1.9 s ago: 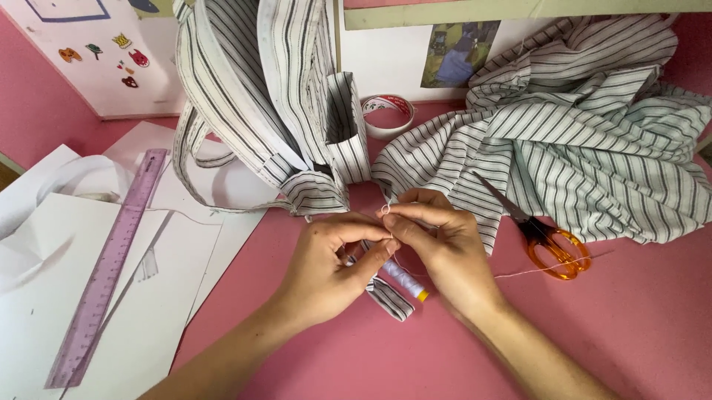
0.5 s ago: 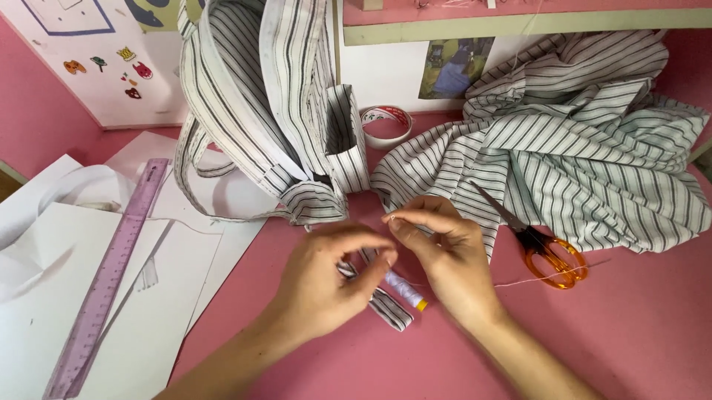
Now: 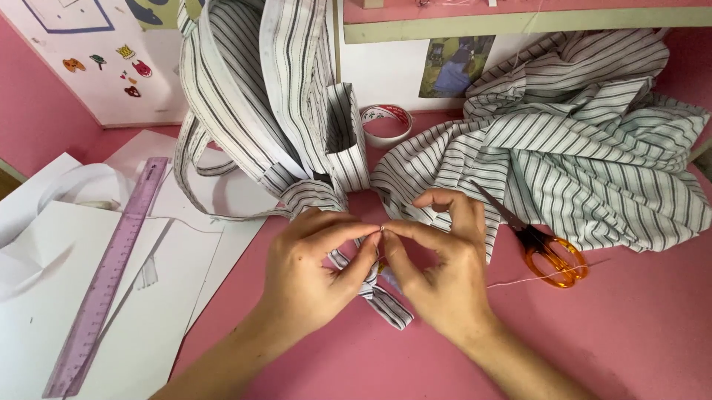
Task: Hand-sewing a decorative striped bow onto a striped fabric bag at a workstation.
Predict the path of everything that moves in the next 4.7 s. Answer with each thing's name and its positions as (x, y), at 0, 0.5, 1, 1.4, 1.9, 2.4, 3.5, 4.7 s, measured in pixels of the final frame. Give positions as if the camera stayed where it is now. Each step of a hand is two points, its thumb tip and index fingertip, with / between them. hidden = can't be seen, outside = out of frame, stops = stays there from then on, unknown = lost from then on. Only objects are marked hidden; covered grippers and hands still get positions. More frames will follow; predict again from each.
needle with white thread: (382, 229) (375, 232) (373, 230) (371, 233) (387, 237) (385, 231) (374, 237) (487, 198)
left hand: (373, 235)/(377, 229) (362, 239)/(368, 240) (357, 241)/(368, 229) (375, 250)/(372, 260) (387, 250)/(387, 258) (382, 244)/(376, 255) (363, 244)/(370, 250) (232, 201)/(248, 208)
right hand: (392, 235)/(383, 221) (384, 238)/(378, 226) (384, 238)/(378, 226) (385, 237)/(377, 222) (391, 230)/(385, 221) (399, 218)/(394, 217) (382, 238)/(375, 228) (507, 177)/(502, 179)

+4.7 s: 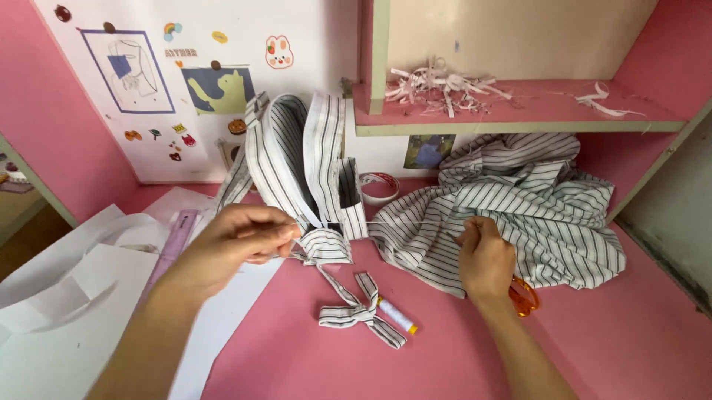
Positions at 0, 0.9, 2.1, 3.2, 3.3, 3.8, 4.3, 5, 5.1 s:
striped fabric bow: (363, 314) (363, 314) (342, 242) (318, 236) (327, 237) stops
needle with white thread: (456, 238) (354, 257) (442, 230) (344, 237) (344, 239) (342, 247) (341, 250) (349, 231) (337, 234)
left hand: (292, 234)/(299, 239) (336, 282)/(348, 264) (337, 254)/(344, 231) (310, 239)/(311, 223) (318, 244)/(318, 236) (322, 248)/(313, 228) (322, 245)/(317, 227) (317, 243)/(320, 230) (316, 243)/(319, 228)
right hand: (472, 226)/(468, 228) (380, 271)/(368, 235) (441, 228)/(431, 232) (350, 237)/(353, 253) (349, 243)/(349, 257) (343, 246)/(342, 261) (340, 245)/(330, 235) (353, 227)/(344, 233) (342, 236)/(338, 245)

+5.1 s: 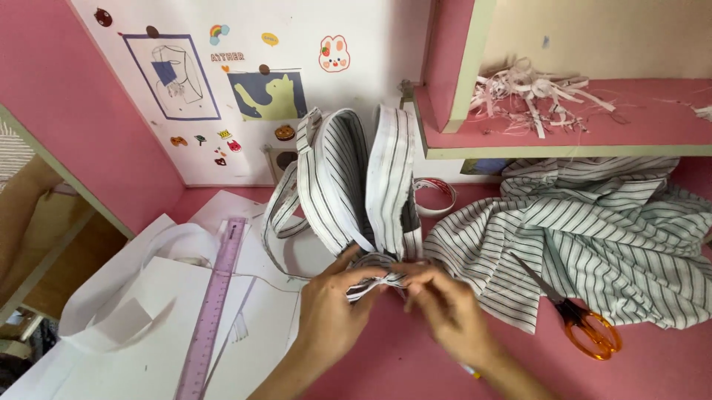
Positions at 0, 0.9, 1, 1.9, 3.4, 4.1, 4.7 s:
striped fabric bag: (359, 186) (377, 186) (378, 185) (369, 190) (376, 189) (388, 186) (378, 186)
needle with white thread: (407, 284) (402, 295) (402, 298) (411, 296) (414, 299) (410, 311) (419, 292)
left hand: (380, 289)/(384, 273) (376, 295)/(390, 275) (374, 293)/(389, 273) (392, 278)/(382, 268) (384, 271)/(378, 265) (390, 272)/(388, 265) (381, 269)/(381, 265)
right hand: (413, 288)/(408, 296) (404, 300)/(405, 306) (404, 304)/(407, 310) (414, 301)/(410, 305) (416, 303)/(415, 306) (418, 311)/(414, 317) (432, 295)/(422, 294)

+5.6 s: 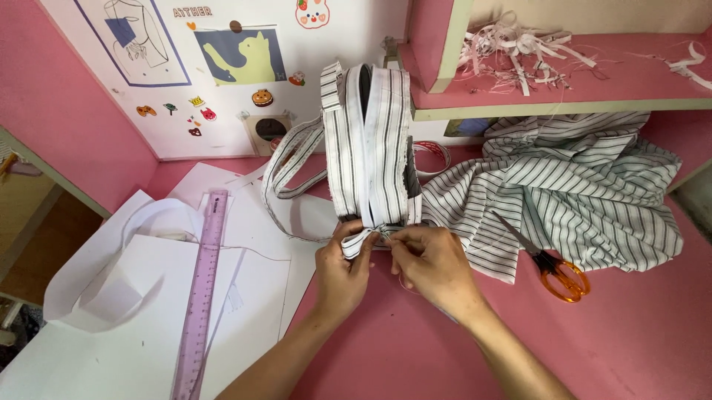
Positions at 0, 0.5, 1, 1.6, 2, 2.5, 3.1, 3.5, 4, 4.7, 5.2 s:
needle with white thread: (388, 239) (383, 237) (389, 236) (390, 230) (390, 230) (392, 230) (437, 229) (591, 196) (671, 212) (455, 241) (390, 241)
left hand: (372, 235)/(371, 229) (372, 237)/(373, 232) (372, 235)/(373, 230) (373, 232)/(377, 232) (378, 240)/(377, 244) (372, 241)/(380, 240) (373, 239)/(377, 236) (376, 236)/(376, 231) (376, 235)/(374, 233) stops
right hand: (397, 250)/(384, 245) (391, 245)/(380, 246) (397, 245)/(389, 233) (392, 225)/(394, 227) (388, 227)/(386, 229) (397, 231)/(391, 230) (450, 224)/(441, 223) (587, 195)/(595, 202) (684, 213)/(676, 212) (465, 247)/(453, 241) (399, 246)/(390, 250)

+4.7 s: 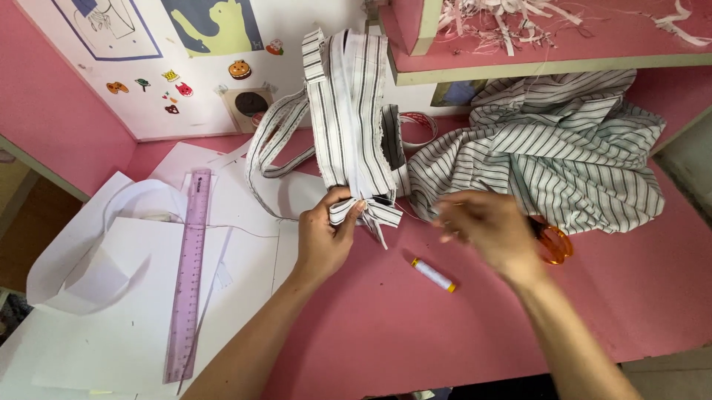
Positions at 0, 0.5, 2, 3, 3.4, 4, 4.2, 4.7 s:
striped fabric bow: (366, 210) (360, 210) (358, 212) (356, 209) (356, 209) (352, 211) stops
needle with white thread: (437, 207) (373, 209) (374, 201) (375, 208) (379, 203) (375, 210) (376, 218) (379, 216)
right hand: (447, 212)/(436, 207) (383, 214)/(374, 219) (394, 204)/(379, 194) (387, 218)/(381, 214) (391, 208)/(384, 204) (386, 215)/(378, 217) (379, 218)/(370, 214) (372, 212)/(364, 214)

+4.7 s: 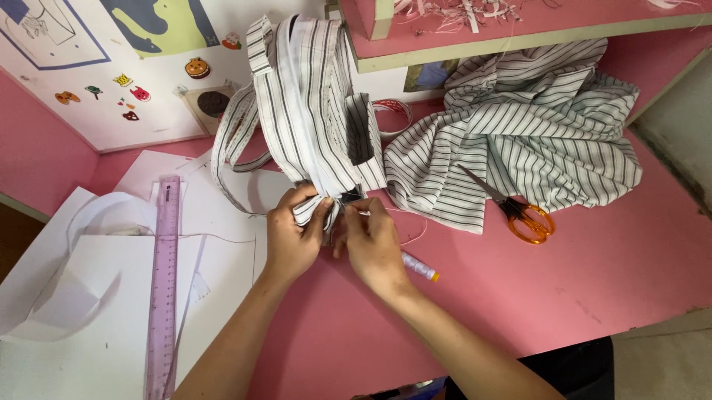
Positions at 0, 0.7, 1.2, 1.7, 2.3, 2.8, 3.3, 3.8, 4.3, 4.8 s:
needle with white thread: (356, 211) (342, 210) (338, 199) (342, 195) (345, 196) (367, 198) (360, 222) (345, 204) (354, 205) (421, 181)
right hand: (348, 208)/(341, 211) (345, 216)/(342, 218) (344, 203)/(341, 210) (350, 198)/(343, 201) (352, 200)/(355, 199) (377, 207)/(377, 206) (361, 227)/(357, 225) (362, 220)/(348, 208) (364, 208)/(356, 204) (430, 190)/(431, 202)

